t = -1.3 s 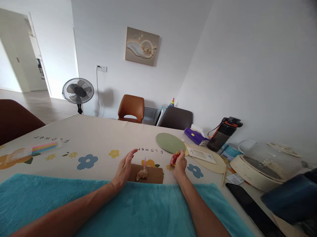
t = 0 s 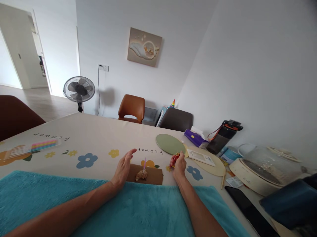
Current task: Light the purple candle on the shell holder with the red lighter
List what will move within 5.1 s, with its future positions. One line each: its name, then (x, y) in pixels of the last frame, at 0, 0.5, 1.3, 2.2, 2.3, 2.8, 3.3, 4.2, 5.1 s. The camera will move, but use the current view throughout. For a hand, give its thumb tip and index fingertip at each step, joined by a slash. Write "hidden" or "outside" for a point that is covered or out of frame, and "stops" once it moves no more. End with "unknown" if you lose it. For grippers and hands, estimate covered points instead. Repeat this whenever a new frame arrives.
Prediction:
red lighter: (175, 159) (176, 158) (177, 158) (176, 158) (176, 158) (176, 157) (174, 158) (161, 155) (157, 157)
right hand: (181, 151)/(175, 158) (181, 151)/(175, 158) (182, 151)/(175, 156) (183, 152)/(176, 155) (183, 152)/(175, 155) (182, 151)/(173, 153) (180, 150)/(171, 153) (164, 145)/(157, 156) (158, 146)/(152, 161)

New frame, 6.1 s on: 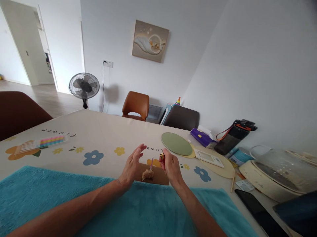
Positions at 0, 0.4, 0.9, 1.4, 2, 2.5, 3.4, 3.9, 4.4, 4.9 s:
red lighter: (162, 159) (162, 160) (160, 162) (158, 161) (157, 161) (165, 157) (177, 159) stops
right hand: (164, 148)/(162, 162) (163, 148)/(161, 162) (161, 152)/(162, 164) (160, 154)/(159, 161) (160, 153)/(159, 159) (170, 147)/(165, 160) (181, 152)/(176, 158) stops

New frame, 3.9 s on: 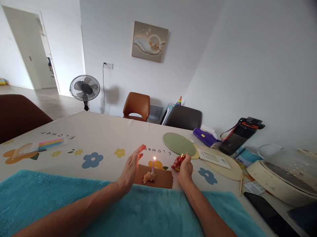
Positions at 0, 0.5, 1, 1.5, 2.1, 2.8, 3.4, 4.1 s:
red lighter: (181, 160) (181, 160) (181, 160) (180, 159) (177, 158) (160, 162) (157, 161) (184, 160)
right hand: (186, 153)/(180, 159) (186, 153)/(180, 159) (186, 152)/(180, 159) (186, 153)/(179, 159) (182, 149)/(175, 158) (161, 153)/(164, 167) (160, 156)/(162, 166) (191, 153)/(184, 158)

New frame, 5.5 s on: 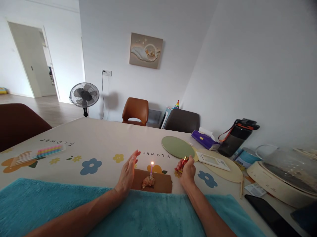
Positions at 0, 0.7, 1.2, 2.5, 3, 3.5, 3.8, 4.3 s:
red lighter: (184, 163) (184, 162) (183, 163) (160, 163) (158, 165) (157, 165) (156, 166) (184, 162)
right hand: (189, 156)/(182, 161) (189, 155)/(183, 162) (189, 155)/(183, 162) (160, 152)/(161, 168) (159, 156)/(162, 171) (160, 160)/(162, 171) (160, 160)/(161, 171) (190, 155)/(183, 160)

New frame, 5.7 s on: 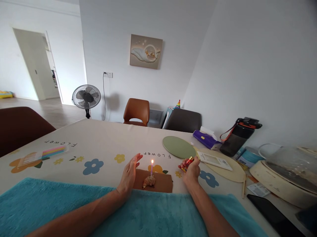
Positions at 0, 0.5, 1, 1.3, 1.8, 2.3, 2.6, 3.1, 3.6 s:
red lighter: (189, 162) (188, 162) (188, 161) (188, 161) (188, 162) (169, 161) (164, 164) (161, 166) (157, 166)
right hand: (195, 156)/(188, 160) (194, 156)/(187, 160) (193, 155)/(187, 160) (194, 155)/(187, 160) (193, 156)/(187, 160) (170, 152)/(167, 164) (165, 155)/(163, 168) (161, 155)/(159, 169) (159, 160)/(161, 172)

